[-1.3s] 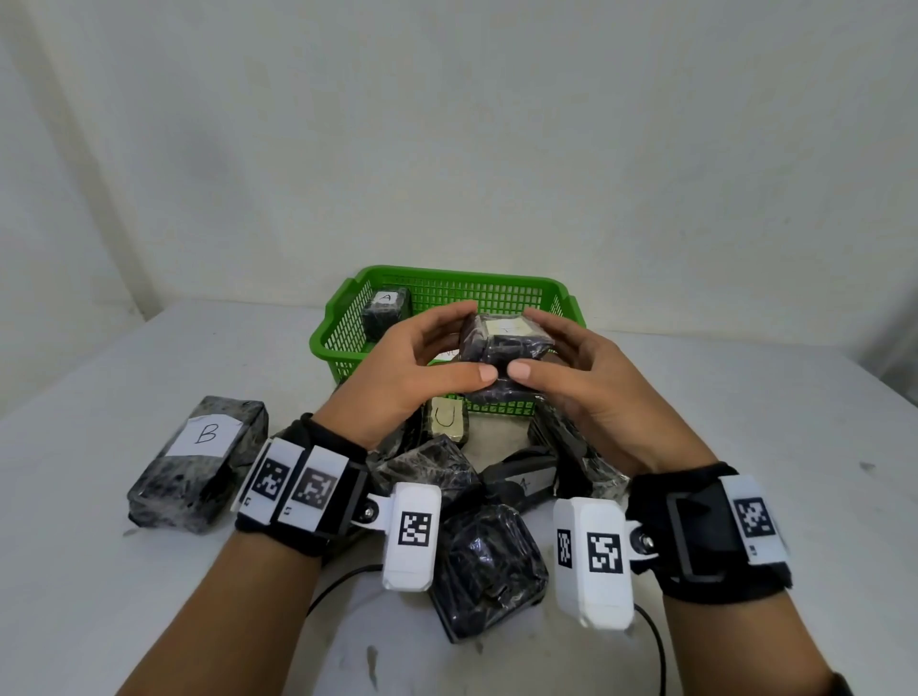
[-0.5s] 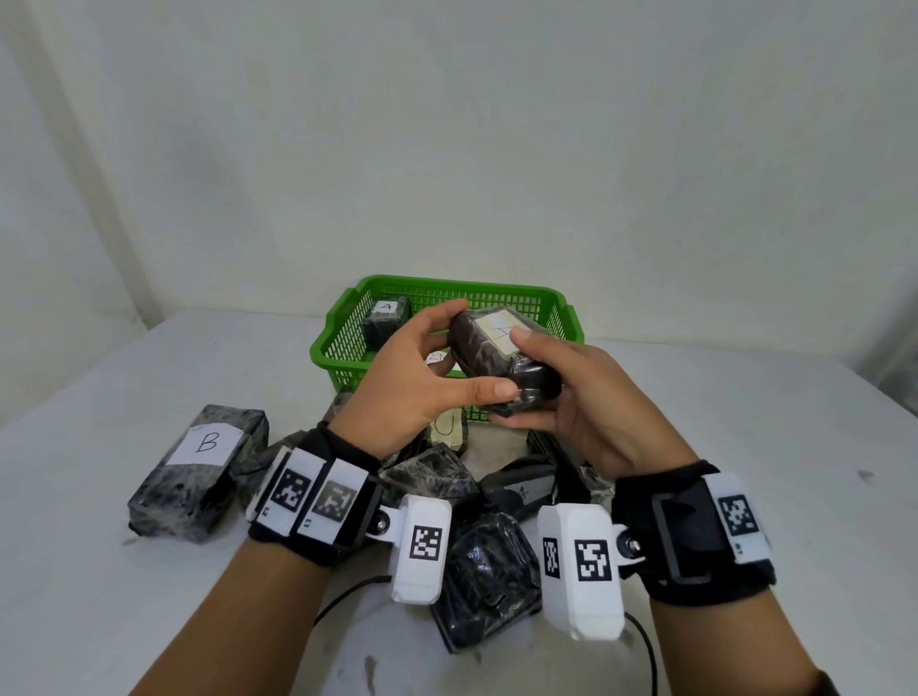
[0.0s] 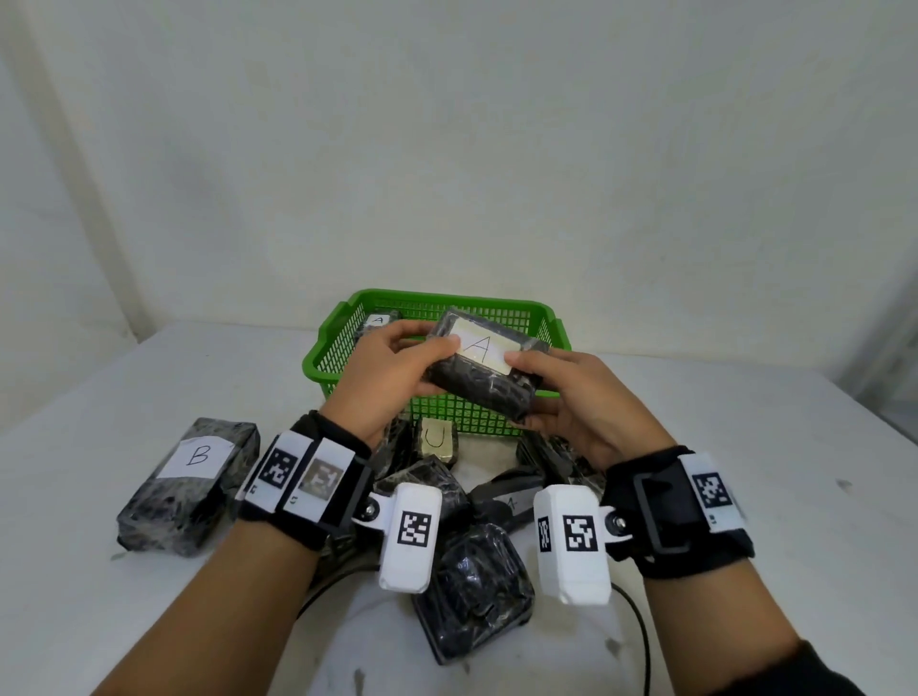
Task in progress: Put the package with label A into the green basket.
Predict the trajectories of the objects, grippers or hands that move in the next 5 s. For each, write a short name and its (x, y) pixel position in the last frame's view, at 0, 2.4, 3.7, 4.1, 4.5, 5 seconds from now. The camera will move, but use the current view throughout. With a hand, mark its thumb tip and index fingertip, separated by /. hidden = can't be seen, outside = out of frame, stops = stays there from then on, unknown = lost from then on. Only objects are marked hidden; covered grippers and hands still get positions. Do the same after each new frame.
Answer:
black wrapped package with cream A label: (485, 363) (431, 342) stops
slim dark package with white A label: (506, 497) (506, 497) (506, 497) (506, 497) (520, 473) (518, 449)
left hand: (452, 343)/(441, 332) (352, 338)/(343, 330) (429, 362)/(413, 323) (485, 443)/(472, 397) (517, 499)/(498, 453) (501, 440)/(503, 448)
right hand: (504, 359)/(499, 362) (445, 335)/(454, 338) (457, 352)/(493, 298) (490, 420)/(510, 356) (511, 490)/(498, 438) (517, 457)/(510, 437)

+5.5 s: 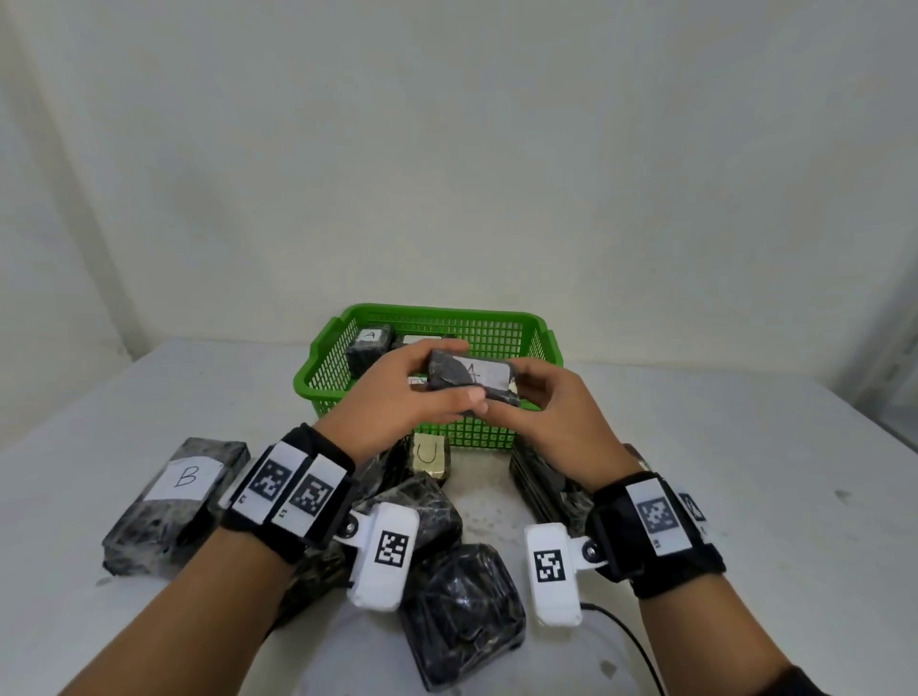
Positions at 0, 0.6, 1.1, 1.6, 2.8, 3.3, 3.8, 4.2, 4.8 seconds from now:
slim dark package with white A label: (473, 377) (480, 391) (471, 394) (469, 394) (468, 401) (465, 400) (459, 403) stops
left hand: (477, 390)/(473, 350) (459, 395)/(463, 370) (447, 403)/(450, 373) (448, 411)/(451, 366) (442, 409)/(449, 379) (439, 410)/(444, 378) (449, 431)/(454, 372) (450, 414)/(458, 378) (442, 415)/(450, 373)

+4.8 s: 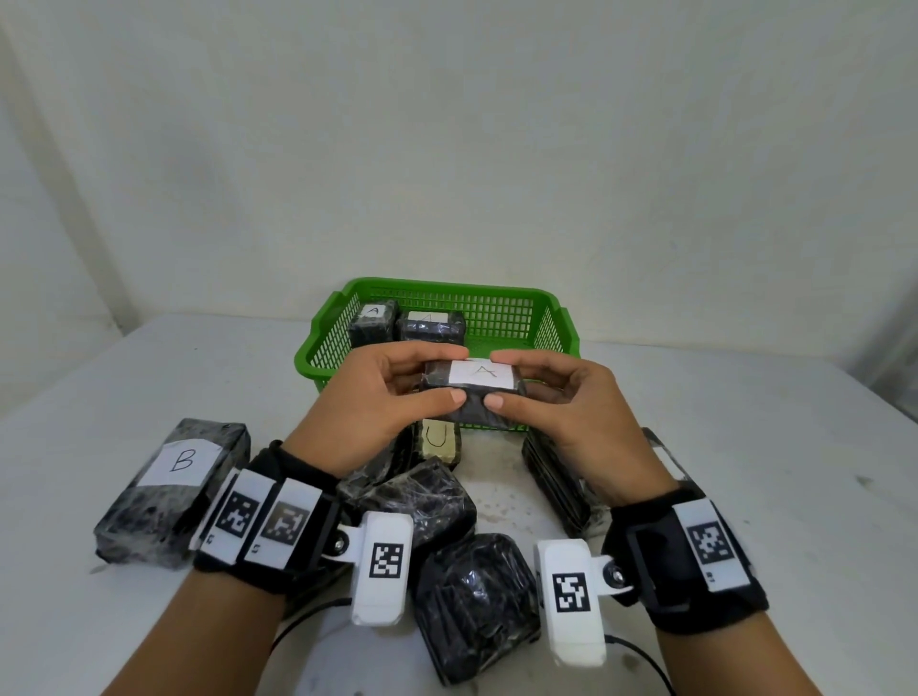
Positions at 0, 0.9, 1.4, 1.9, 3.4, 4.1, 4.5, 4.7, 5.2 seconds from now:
left hand: (458, 397)/(466, 352) (450, 385)/(459, 356) (459, 399)/(464, 351) (448, 405)/(457, 352) (462, 391)/(462, 345) (471, 387)/(471, 339) (463, 409)/(468, 358) (484, 383)/(476, 344) (474, 395)/(471, 360)
right hand: (493, 404)/(499, 355) (492, 398)/(494, 374) (503, 392)/(503, 360) (527, 365)/(506, 348) (473, 403)/(483, 355) (492, 393)/(498, 353) (501, 373)/(478, 378) (505, 378)/(493, 358) (486, 399)/(485, 362)

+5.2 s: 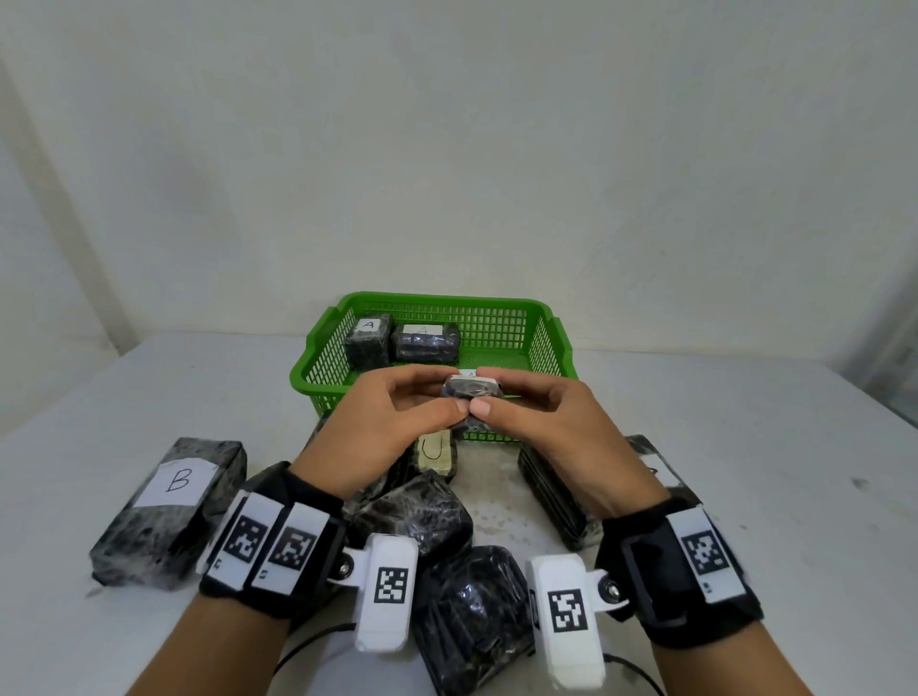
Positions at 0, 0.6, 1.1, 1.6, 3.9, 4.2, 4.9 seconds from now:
slim dark package with white A label: (470, 395) (474, 395) (481, 396) (473, 413) (485, 345) stops
left hand: (466, 408)/(464, 373) (461, 421)/(456, 357) (466, 430)/(456, 345) (457, 403)/(461, 360) unknown
right hand: (478, 412)/(477, 374) (474, 419)/(482, 355) (492, 395)/(491, 368) (477, 407)/(484, 361) (495, 332)/(499, 331) (477, 344)/(504, 338) (482, 336)/(513, 337)

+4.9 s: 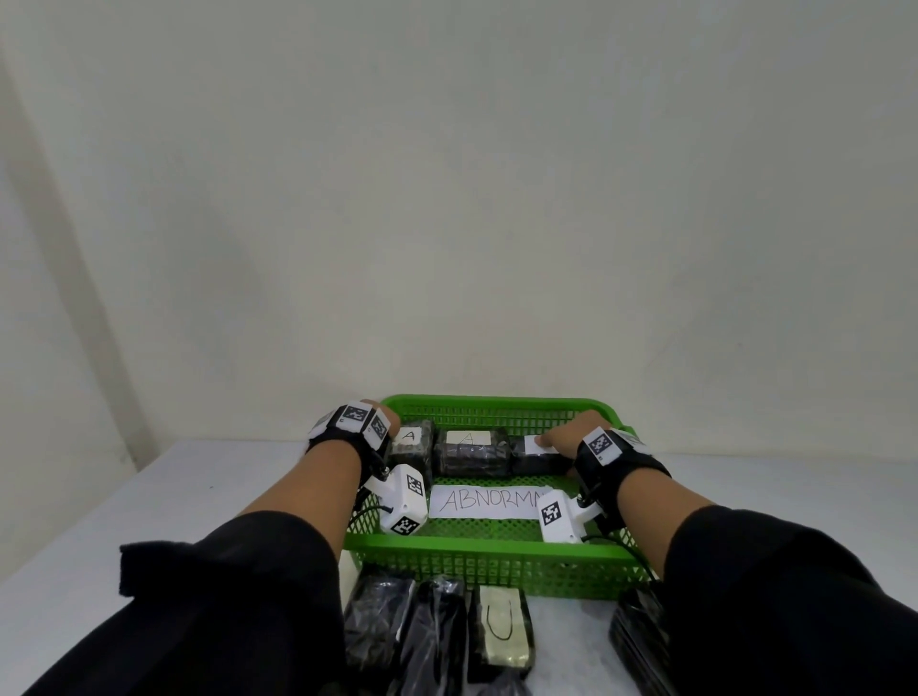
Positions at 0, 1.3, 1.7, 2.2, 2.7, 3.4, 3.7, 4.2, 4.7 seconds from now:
mottled wrapped package with red A label: hidden outside outside outside outside (462, 528) (502, 527) (512, 545) (515, 563)
left hand: (370, 442)/(374, 442) (431, 522)/(417, 445) outside/(345, 599) outside outside (446, 521)/(435, 493) (493, 542)/(469, 494) (501, 570)/(481, 509) (501, 599)/(495, 529)
right hand: (536, 442)/(569, 440) (440, 543)/(473, 421) outside/(342, 586) outside outside (467, 534)/(475, 497) (492, 565)/(506, 497) (516, 598)/(525, 516) (526, 585)/(532, 520)

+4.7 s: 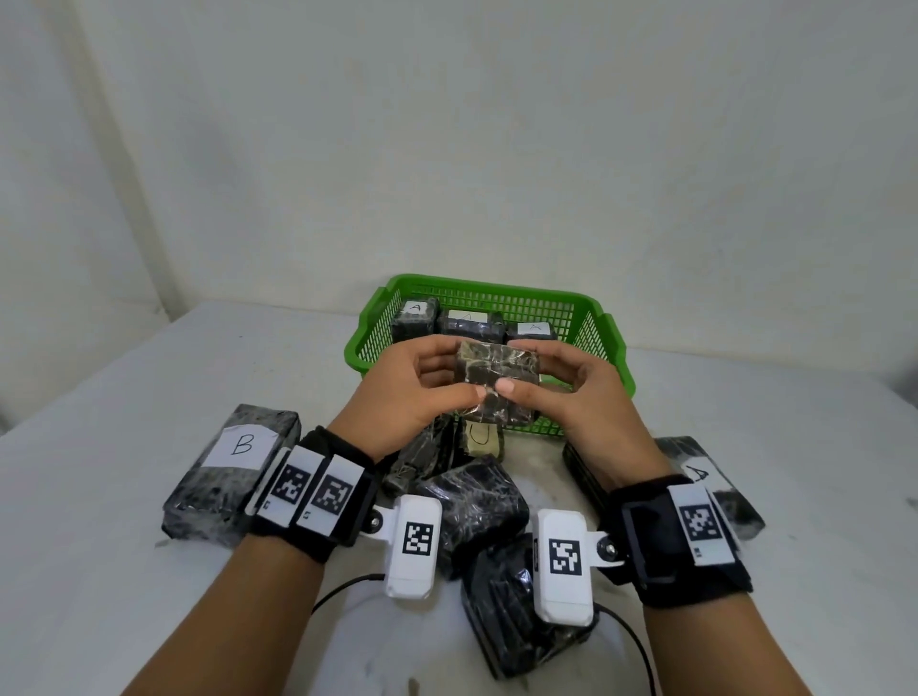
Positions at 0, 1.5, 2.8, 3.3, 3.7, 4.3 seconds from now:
mottled wrapped package with red A label: (496, 382) (506, 383) (504, 387) (500, 385) (501, 384) (508, 366)
left hand: (483, 396)/(484, 349) (490, 425)/(497, 356) (489, 418)/(506, 356) (486, 412)/(495, 346) (488, 410)/(498, 349) (499, 407)/(482, 310)
right hand: (503, 386)/(513, 348) (516, 390)/(517, 367) (507, 384)/(511, 355) (514, 399)/(507, 354) (498, 390)/(502, 353) (523, 385)/(534, 332)

